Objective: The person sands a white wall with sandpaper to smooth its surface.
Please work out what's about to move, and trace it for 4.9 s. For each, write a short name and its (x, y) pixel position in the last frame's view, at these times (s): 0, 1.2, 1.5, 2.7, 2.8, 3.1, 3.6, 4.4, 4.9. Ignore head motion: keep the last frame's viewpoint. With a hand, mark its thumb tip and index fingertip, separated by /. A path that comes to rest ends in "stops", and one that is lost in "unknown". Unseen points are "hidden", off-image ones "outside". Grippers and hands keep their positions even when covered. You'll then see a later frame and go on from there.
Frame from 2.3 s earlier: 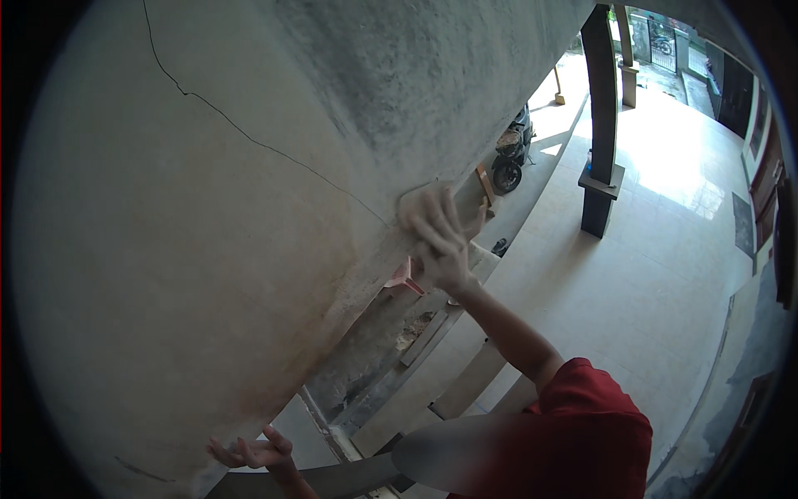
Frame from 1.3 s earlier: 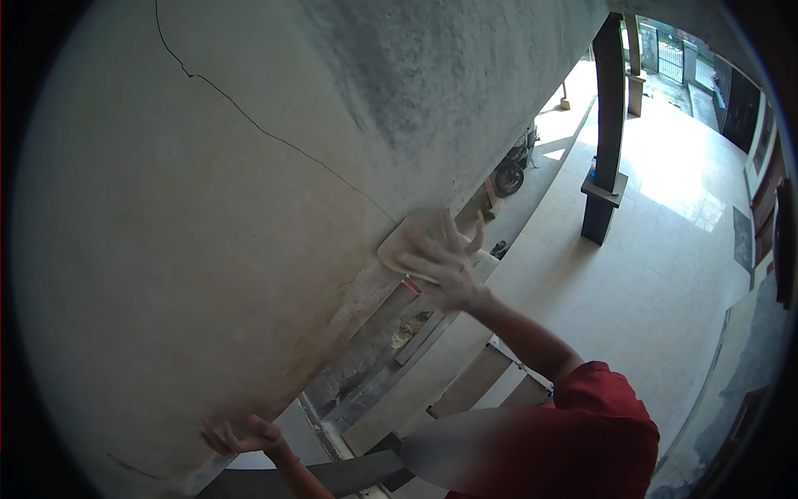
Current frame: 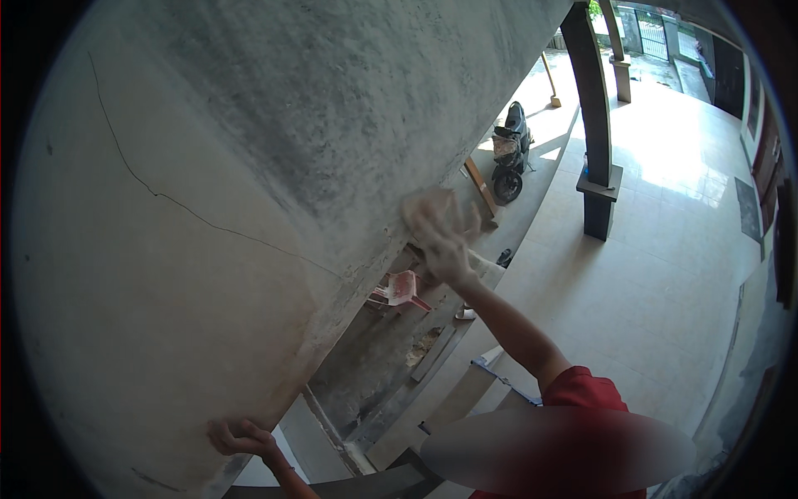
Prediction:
folded sandpaper sheet: (434, 213) (582, 340) (617, 360) (429, 158) (411, 147) (309, 101) (277, 65) (167, 8) (206, 47)
left hand: (241, 423)/(218, 421) (310, 241)/(239, 228) (497, 330)/(487, 315) (420, 373)/(405, 343) (425, 377)/(413, 350) (391, 399)/(376, 382) (363, 435)/(359, 424) (369, 452)/(361, 445) (378, 444)/(370, 436)
right hand: (419, 248)/(409, 229) (580, 328)/(584, 337) (614, 344)/(614, 350) (434, 174)/(421, 147) (404, 159)/(389, 126) (296, 143)/(284, 107) (264, 105)/(251, 63) (169, 28)/(158, 18) (213, 83)/(191, 61)

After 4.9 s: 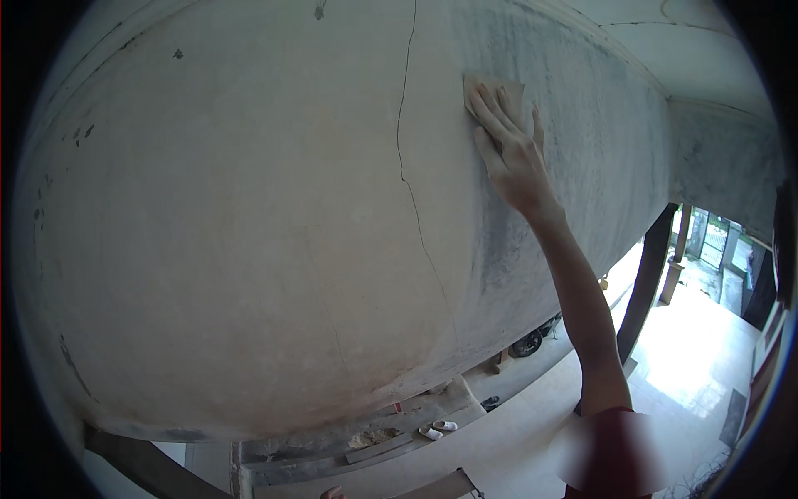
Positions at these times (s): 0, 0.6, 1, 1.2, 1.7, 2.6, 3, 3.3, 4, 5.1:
folded sandpaper sheet: (494, 100) (463, 28) (505, 245) (503, 244) (494, 98) (505, 208) (479, 47) (480, 53) hidden (491, 149)
left hand: (337, 496)/(328, 486) (339, 495)/(329, 484) (352, 496)/(340, 485) (349, 495)/(337, 484) (354, 489)/(341, 478) (364, 497)/(354, 485) (359, 497)/(348, 483) (371, 497)/(360, 484) (376, 496)/(365, 484) (406, 493)/(401, 477)
right hand: (478, 130)/(471, 96) (442, 29)/(446, 0) (485, 274)/(484, 237) (484, 278)/(484, 240) (476, 128)/(472, 92) (486, 242)/(481, 204) (459, 32)/(460, 6) (463, 74)/(463, 42) outside (476, 185)/(470, 147)

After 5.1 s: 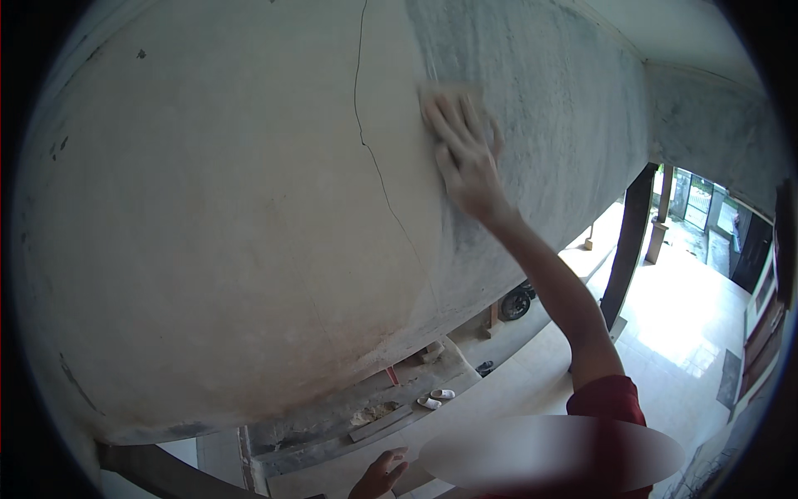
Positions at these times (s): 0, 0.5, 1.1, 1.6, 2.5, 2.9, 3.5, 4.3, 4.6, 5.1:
folded sandpaper sheet: (451, 110) (567, 460) (561, 449) (542, 346) (453, 280) (507, 186) (501, 191) (444, 309) (489, 190) (496, 171)
left hand: (405, 465)/(399, 449) (393, 319)/(362, 264) (501, 389)/(496, 342) (459, 447)/(455, 425) (337, 461)/(327, 432) (236, 419)/(228, 418) (253, 397)/(226, 387) (250, 397)/(222, 384) (247, 396)/(221, 382) (247, 391)/(220, 380)
right hand: (439, 147)/(430, 110) (566, 447)/(567, 454) (560, 436)/(562, 445) (544, 338)/(531, 343) (423, 305)/(436, 268) (475, 212)/(492, 179) (468, 217)/(486, 180) (388, 334)/(436, 289) (432, 202)/(487, 165) (440, 180)/(498, 149)

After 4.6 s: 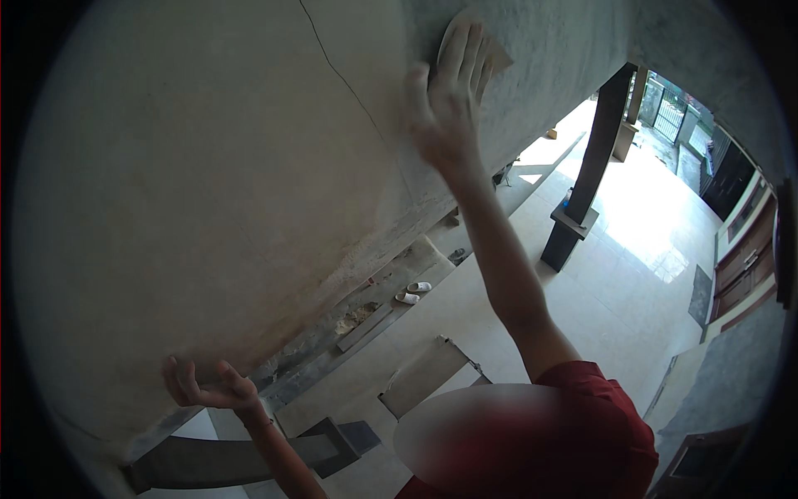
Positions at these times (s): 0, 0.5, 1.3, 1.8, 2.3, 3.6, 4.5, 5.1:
folded sandpaper sheet: (471, 52) (480, 30) (398, 227) (414, 193) (464, 22) (546, 359) (444, 59) outside
left hand: (215, 365)/(183, 359) (213, 358)/(182, 356) (219, 363)/(184, 359) (217, 365)/(182, 360) (219, 357)/(186, 355) (530, 230)/(519, 164) (232, 362)/(217, 355) (221, 361)/(198, 358)
right hand: (395, 68)/(466, 26) (404, 40)/(479, 8) (339, 265)/(390, 198) (343, 242)/(402, 173) (428, 37)/(447, 2) (543, 349)/(544, 356) (416, 97)/(413, 52) (394, 6)/outside

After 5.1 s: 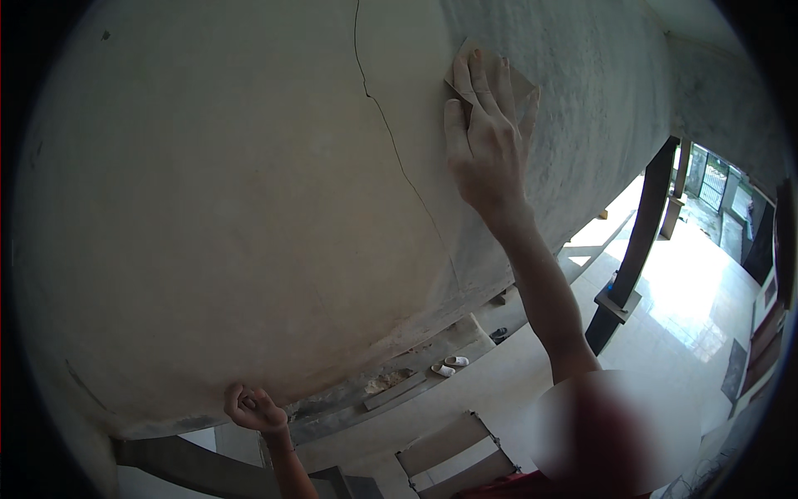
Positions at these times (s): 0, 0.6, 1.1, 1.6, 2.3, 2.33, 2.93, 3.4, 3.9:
folded sandpaper sheet: (491, 87) (480, 36) (491, 238) (493, 146) (479, 126) (489, 166) (474, 52) outside (447, 6)
left hand: (256, 392)/(233, 384) (259, 392)/(235, 383) (260, 393)/(238, 386) (263, 388)/(242, 378) (267, 388)/(244, 377) (268, 387)/(245, 376) (270, 389)/(248, 377) stops
right hand: (453, 117)/(464, 72) (443, 53)/(454, 11) (474, 271)/(467, 227) (465, 180)/(459, 137) (449, 161)/(445, 120) (457, 184)/(452, 143) (442, 83)/(437, 43) outside (418, 19)/outside

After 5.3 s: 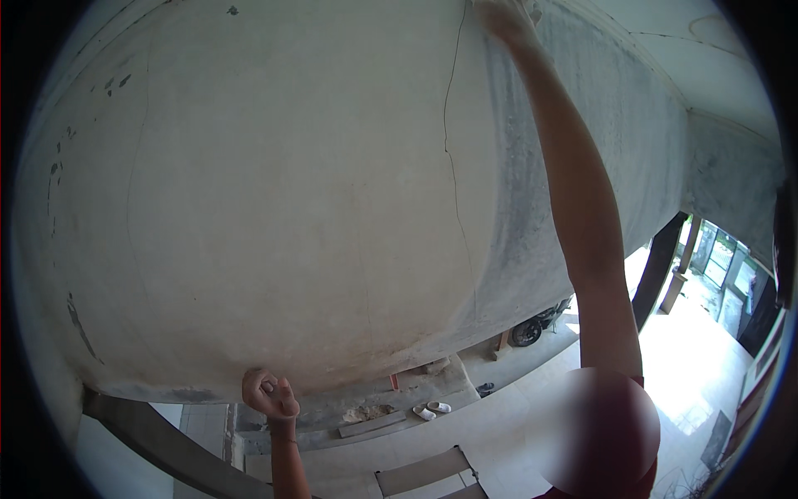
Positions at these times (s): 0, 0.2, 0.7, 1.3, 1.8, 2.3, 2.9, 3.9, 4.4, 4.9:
folded sandpaper sheet: (505, 5) (503, 115) (483, 12) (491, 25) (513, 7) (499, 7) (506, 5) (515, 120) (509, 333) (515, 456)
left hand: (276, 387)/(255, 376) (273, 386)/(254, 376) (272, 386)/(255, 378) (272, 386)/(255, 378) (277, 386)/(257, 375) (280, 387)/(258, 376) (280, 390)/(259, 380) (284, 390)/(263, 379) (281, 386)/(263, 376) (282, 372)/(268, 365)
right hand: (484, 4)/outside (478, 127)/(478, 94) (467, 6)/outside (472, 32)/(473, 11) outside outside outside (489, 130)/(491, 94) (504, 347)/(499, 326) (512, 444)/(507, 459)

